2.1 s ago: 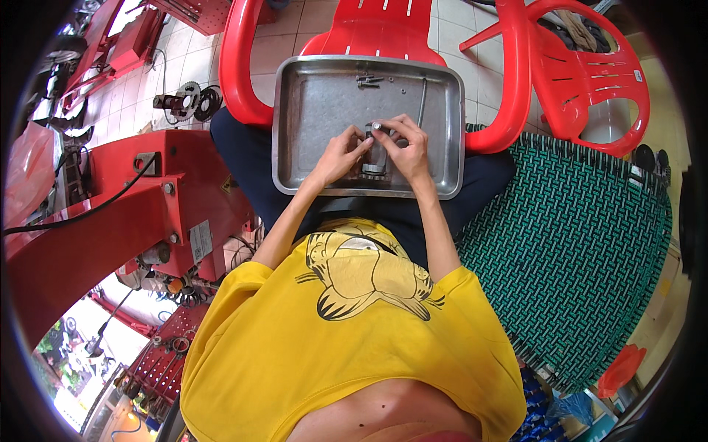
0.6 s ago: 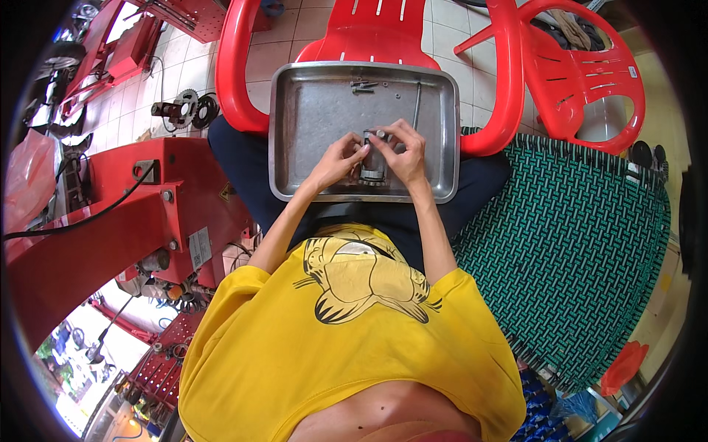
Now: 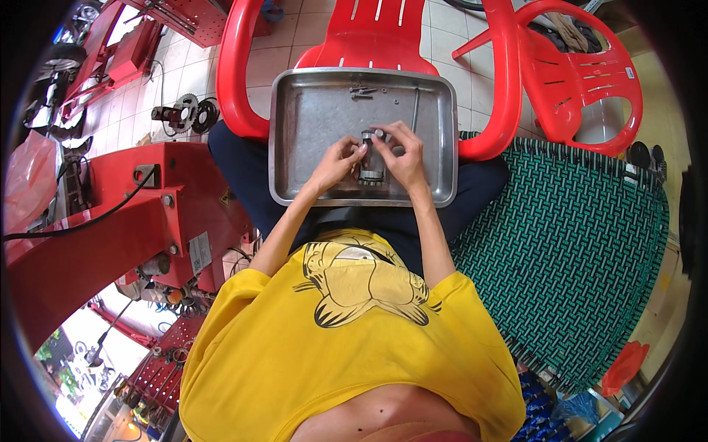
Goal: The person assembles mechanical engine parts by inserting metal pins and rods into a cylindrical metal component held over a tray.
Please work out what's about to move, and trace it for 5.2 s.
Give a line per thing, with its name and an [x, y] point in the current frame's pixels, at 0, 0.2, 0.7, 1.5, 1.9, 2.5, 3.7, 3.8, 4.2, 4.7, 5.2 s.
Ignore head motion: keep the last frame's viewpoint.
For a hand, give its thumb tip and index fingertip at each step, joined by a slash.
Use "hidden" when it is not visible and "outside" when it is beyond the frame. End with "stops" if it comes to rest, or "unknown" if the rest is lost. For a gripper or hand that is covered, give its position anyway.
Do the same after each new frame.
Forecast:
cylindrical metal housing with toothed end: [372, 160] [371, 144] [370, 140] [372, 141] [372, 141] [374, 141] [370, 141] [371, 142] [371, 141] [374, 144] [375, 147]
silver bolt with nut: [379, 134] [383, 116] [377, 110] [381, 113] [382, 113] [383, 114] [375, 113] [378, 114] [377, 113] [379, 116] [381, 120]
left hand: [366, 147]/[364, 150] [364, 135]/[364, 135] [364, 139]/[361, 137] [362, 139]/[365, 138] [364, 138]/[366, 137] [364, 139]/[366, 137] [362, 140]/[365, 138] [364, 140]/[365, 138] [363, 141]/[365, 138] [364, 143]/[364, 144] [365, 147]/[363, 148]
right hand: [373, 137]/[378, 129] [376, 121]/[383, 117] [367, 114]/[377, 110] [371, 117]/[380, 111] [372, 118]/[379, 113] [372, 118]/[379, 110] [368, 120]/[376, 111] [370, 119]/[379, 110] [369, 119]/[380, 116] stops

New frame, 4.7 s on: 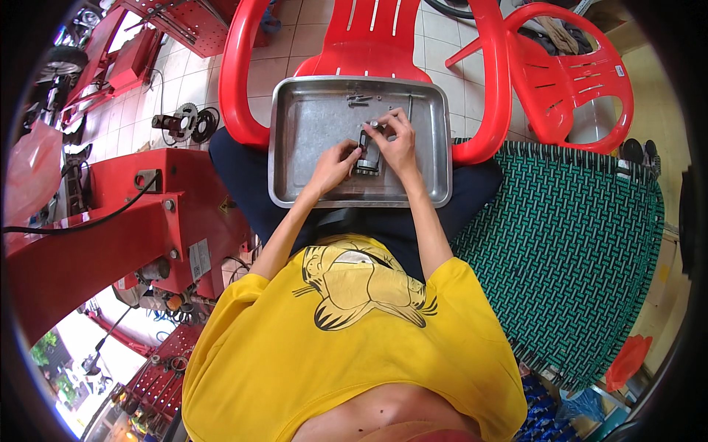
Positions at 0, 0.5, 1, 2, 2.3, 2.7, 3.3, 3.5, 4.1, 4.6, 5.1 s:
right hand: [364, 127]/[374, 125] [366, 130]/[370, 124] [363, 135]/[371, 128] [366, 131]/[378, 114] [367, 130]/[380, 114] [366, 130]/[379, 109] [366, 131]/[385, 113] [365, 132]/[382, 117] stops

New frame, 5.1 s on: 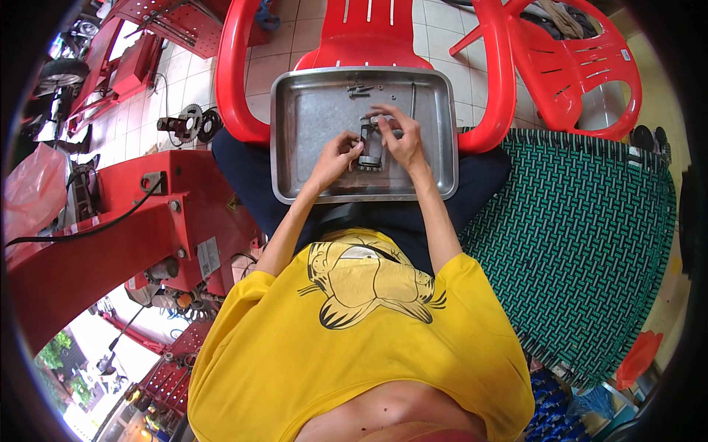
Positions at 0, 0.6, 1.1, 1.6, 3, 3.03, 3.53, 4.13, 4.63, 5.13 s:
cylindrical metal housing with toothed end: [371, 145] [375, 145] [366, 140] [371, 137] [362, 139] [362, 138] [334, 126] [316, 122] [317, 123] [321, 126]
long metal T-handle wrench: [413, 107] [413, 107] [413, 107] [413, 107] [409, 121] [408, 120] [390, 119] [366, 137] [367, 143] [371, 145]
silver bolt with nut: [375, 119] [381, 121] [371, 114] hidden [384, 135] [384, 135] hidden hidden hidden hidden
left hand: [362, 146]/[362, 143] [367, 146]/[363, 145] [367, 142]/[358, 147] [377, 148]/[363, 147] [371, 154]/[360, 124] [371, 154]/[361, 124] [323, 116]/[322, 114] [290, 111]/[308, 112] [295, 112]/[302, 112] [299, 114]/[306, 115]
right hand: [369, 123]/[379, 111] [399, 106]/[388, 108] [395, 104]/[393, 104] [380, 109]/[384, 108] [406, 125]/[423, 123] [405, 126]/[422, 125] [402, 136]/[405, 136] [392, 145]/[395, 142] stops

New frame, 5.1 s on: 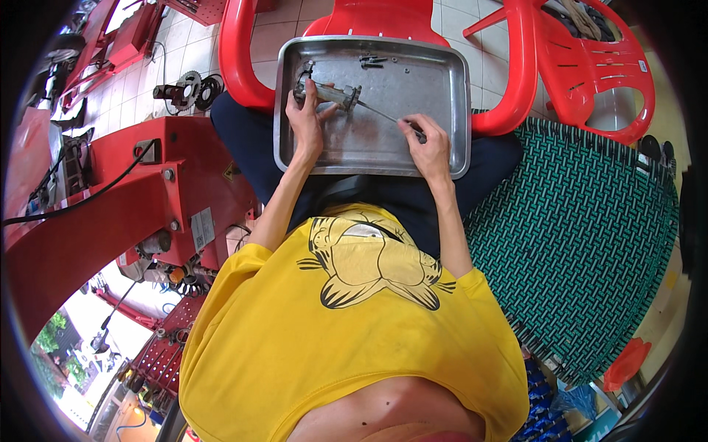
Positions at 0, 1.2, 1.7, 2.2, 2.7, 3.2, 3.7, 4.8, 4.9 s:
cylindrical metal housing with toothed end: [330, 94] [340, 97] [378, 102] [416, 90] [417, 77] [425, 81] [411, 70] [398, 63] [399, 64]
long metal T-handle wrench: [386, 116] [385, 123] [423, 128] [410, 128] [395, 128] [397, 121] [399, 115] [397, 116] [392, 115]
silver bolt with nut: hidden hidden [394, 76] [458, 85] [457, 73] [466, 77] [450, 58] [444, 48] [443, 50]
left hand: [307, 80]/[313, 82] [322, 84]/[326, 85] [394, 122]/[363, 75] [430, 127]/[408, 56] [435, 104]/[420, 48] [438, 109]/[426, 52] [431, 94]/[409, 39] [417, 82]/[393, 30] [414, 84]/[393, 28]
right hand: [401, 123]/[407, 119] [393, 128]/[399, 126] [412, 124]/[410, 122] [406, 106]/[402, 93] [393, 108]/[389, 98] [406, 100]/[402, 85] [398, 101]/[396, 87] [391, 103]/[387, 95] [392, 101]/[388, 92]

